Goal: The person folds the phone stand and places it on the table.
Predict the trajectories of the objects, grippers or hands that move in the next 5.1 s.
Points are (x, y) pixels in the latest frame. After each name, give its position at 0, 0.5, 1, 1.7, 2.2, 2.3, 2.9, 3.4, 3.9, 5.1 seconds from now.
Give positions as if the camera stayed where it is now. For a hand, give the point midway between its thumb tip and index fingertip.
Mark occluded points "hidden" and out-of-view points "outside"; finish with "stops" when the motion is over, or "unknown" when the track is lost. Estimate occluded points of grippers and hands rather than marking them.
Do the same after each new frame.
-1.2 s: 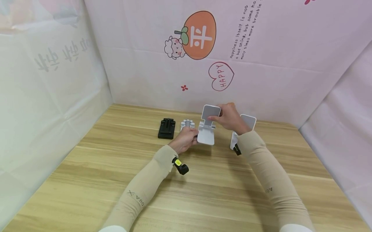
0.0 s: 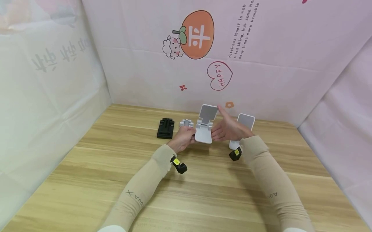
white folding phone stand: (205, 124) (201, 127) (199, 128) (199, 129) (199, 129) (199, 128) (200, 123) (200, 122) (203, 122) (204, 130)
left hand: (200, 130) (197, 122) (198, 123) (199, 123) (200, 124) (199, 124) (199, 123) (200, 124) (202, 125) (202, 132)
right hand: (218, 119) (214, 122) (212, 123) (211, 124) (210, 124) (210, 123) (209, 126) (210, 126) (211, 127) (212, 135)

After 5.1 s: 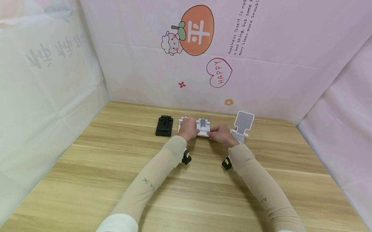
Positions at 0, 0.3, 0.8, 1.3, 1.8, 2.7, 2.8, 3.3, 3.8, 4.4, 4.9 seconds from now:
white folding phone stand: (241, 129) (241, 129) (241, 129) (241, 129) (241, 129) (239, 131) (239, 131) (240, 131) (236, 130) (227, 128) (225, 128)
left hand: (201, 130) (201, 130) (201, 130) (204, 131) (216, 135) (226, 138) (226, 138) (227, 139) (227, 137) (224, 134) (220, 133)
right hand: (211, 133) (212, 135) (211, 136) (216, 129) (232, 118) (249, 114) (249, 114) (251, 115) (247, 112) (238, 110) (230, 117)

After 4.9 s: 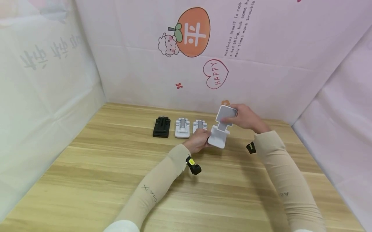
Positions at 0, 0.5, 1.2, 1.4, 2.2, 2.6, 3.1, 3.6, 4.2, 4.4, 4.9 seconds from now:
white folding phone stand: (221, 127) (221, 127) (221, 127) (221, 126) (218, 125) (214, 124) (212, 127) (212, 126) (216, 124) stops
left hand: (217, 134) (216, 134) (217, 134) (218, 134) (215, 128) (212, 126) (212, 120) (212, 122) (214, 124) (215, 125) (217, 126)
right hand: (227, 118) (226, 118) (226, 116) (226, 115) (222, 115) (229, 118) (223, 124) (222, 124) (224, 127) stops

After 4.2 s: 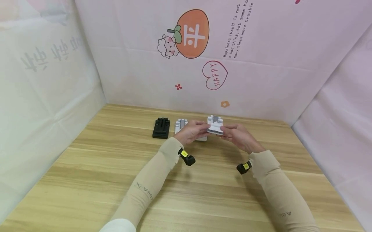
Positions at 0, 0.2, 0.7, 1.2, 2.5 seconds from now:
white folding phone stand: (215, 125) (216, 125) (218, 125) (220, 128) (221, 134)
left hand: (214, 125) (214, 126) (217, 127) (220, 132) (218, 137)
right hand: (224, 127) (224, 128) (226, 129) (230, 133) (230, 140)

